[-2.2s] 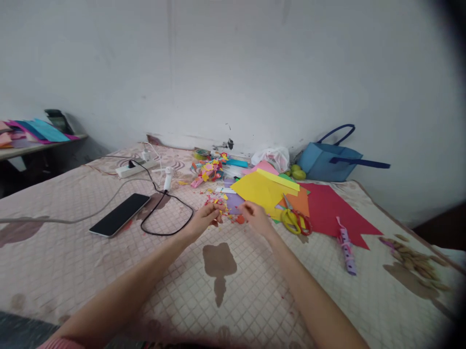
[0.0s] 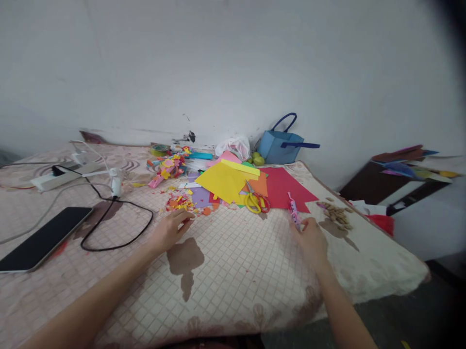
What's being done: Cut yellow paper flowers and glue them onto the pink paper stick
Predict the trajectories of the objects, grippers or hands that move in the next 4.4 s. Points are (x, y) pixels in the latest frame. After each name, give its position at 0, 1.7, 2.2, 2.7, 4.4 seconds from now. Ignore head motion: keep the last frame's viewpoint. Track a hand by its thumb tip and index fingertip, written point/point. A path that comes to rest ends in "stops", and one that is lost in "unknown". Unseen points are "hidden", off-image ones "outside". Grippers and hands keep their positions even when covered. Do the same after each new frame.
pink paper stick: (294, 211) hidden (311, 195) stops
yellow and red scissors: (254, 200) (254, 200) (254, 200) (253, 196) (251, 190)

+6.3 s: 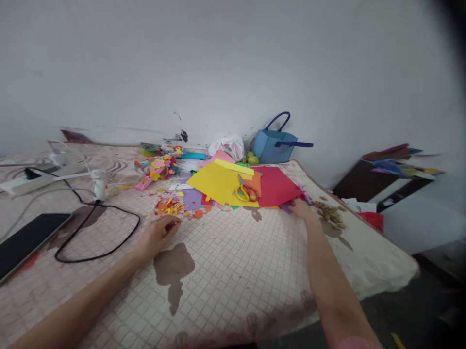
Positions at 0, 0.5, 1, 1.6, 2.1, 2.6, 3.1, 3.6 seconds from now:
red paper sheet: (277, 186) (280, 184) (297, 171) (246, 214) (245, 225) stops
left hand: (179, 226)/(182, 224) (178, 225)/(181, 224) (178, 225)/(181, 225) (181, 228)/(186, 223) (182, 227)/(187, 223) (205, 250)/(214, 239) (229, 260)/(233, 254) (219, 257)/(225, 256)
right hand: (286, 203)/(286, 199) (290, 194)/(291, 192) (315, 164)/(309, 166) (253, 224)/(248, 221) (306, 204)/(313, 201) (294, 202)/(295, 203) (293, 202)/(297, 200) (289, 196)/(290, 194)

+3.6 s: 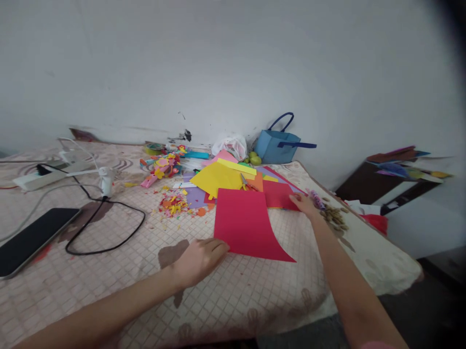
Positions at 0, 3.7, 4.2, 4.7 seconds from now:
red paper sheet: (246, 224) (214, 230) stops
left hand: (222, 254)/(227, 253) (188, 259)/(190, 261) (189, 250)/(175, 260) (188, 255)/(180, 257)
right hand: (291, 196)/(292, 195) (248, 263)/(243, 255) (245, 252)/(246, 234) (245, 254)/(244, 238)

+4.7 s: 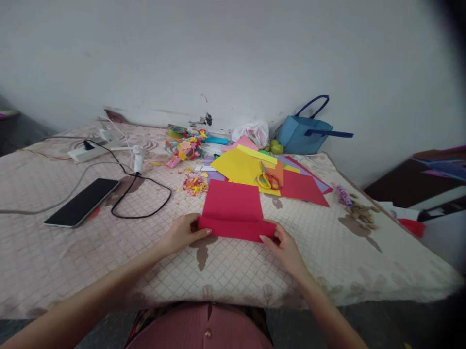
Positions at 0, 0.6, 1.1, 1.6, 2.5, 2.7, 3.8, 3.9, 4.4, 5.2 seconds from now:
red paper sheet: (234, 211) (233, 217) (239, 222) (236, 211) (237, 210) (237, 211) (238, 215) stops
left hand: (211, 230)/(202, 230) (202, 239)/(205, 237) (206, 242)/(216, 240) (210, 231)/(204, 236) (212, 222)/(200, 229) (213, 226)/(202, 230) (211, 228)/(200, 239) (211, 227)/(200, 238) (212, 230)/(208, 235) (206, 227)/(212, 225)
right hand: (263, 236)/(263, 222) (274, 252)/(261, 242) (280, 245)/(274, 239) (269, 235)/(267, 239) (264, 231)/(273, 241) (268, 237)/(271, 239) (270, 242)/(272, 236) (270, 243)/(271, 229) (269, 243)/(264, 240) (280, 255)/(276, 257)

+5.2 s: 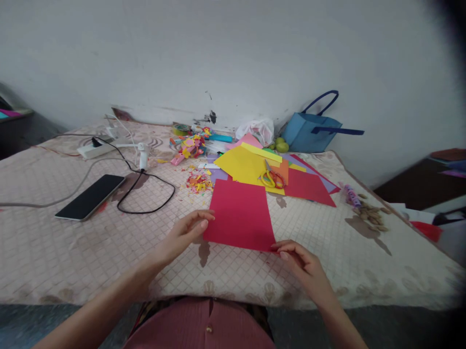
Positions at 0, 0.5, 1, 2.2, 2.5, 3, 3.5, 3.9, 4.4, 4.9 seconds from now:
yellow and red scissors: (271, 177) (271, 177) (271, 177) (271, 177) (271, 177) (270, 175) (281, 175) (289, 174) (297, 176) (297, 176)
red paper sheet: (240, 215) (248, 222) (243, 205) (233, 201) stops
orange paper piece: (282, 172) (282, 172) (282, 172) (282, 172) (282, 172) (282, 172) (282, 172) (282, 172) (272, 169) (271, 167)
left hand: (208, 223)/(214, 222) (218, 211)/(215, 206) (218, 199)/(220, 189) (207, 227)/(212, 228) (207, 226)/(212, 227) stops
right hand: (283, 254)/(278, 256) (301, 262)/(297, 263) (289, 240)/(280, 244) (288, 185)/(280, 175) (286, 181)/(280, 175) (270, 180)/(275, 178) (286, 174)/(290, 172) (285, 175)/(293, 173) (268, 181)/(265, 180) (263, 179)/(261, 179)

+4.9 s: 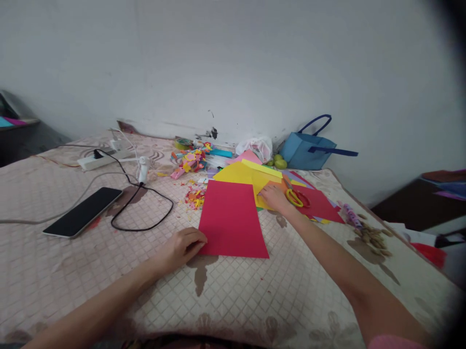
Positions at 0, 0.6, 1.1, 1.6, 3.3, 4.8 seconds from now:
red paper sheet: (232, 219) (232, 220) (231, 220) (231, 220) (224, 201) (224, 210)
left hand: (203, 244)/(208, 245) (203, 244)/(208, 246) (203, 244)/(208, 246) (203, 244)/(207, 246) (191, 215)/(194, 216) (192, 230)/(197, 233)
right hand: (263, 196)/(261, 196) (279, 180)/(278, 183) (275, 183)/(274, 185) (272, 196)/(267, 192) unknown

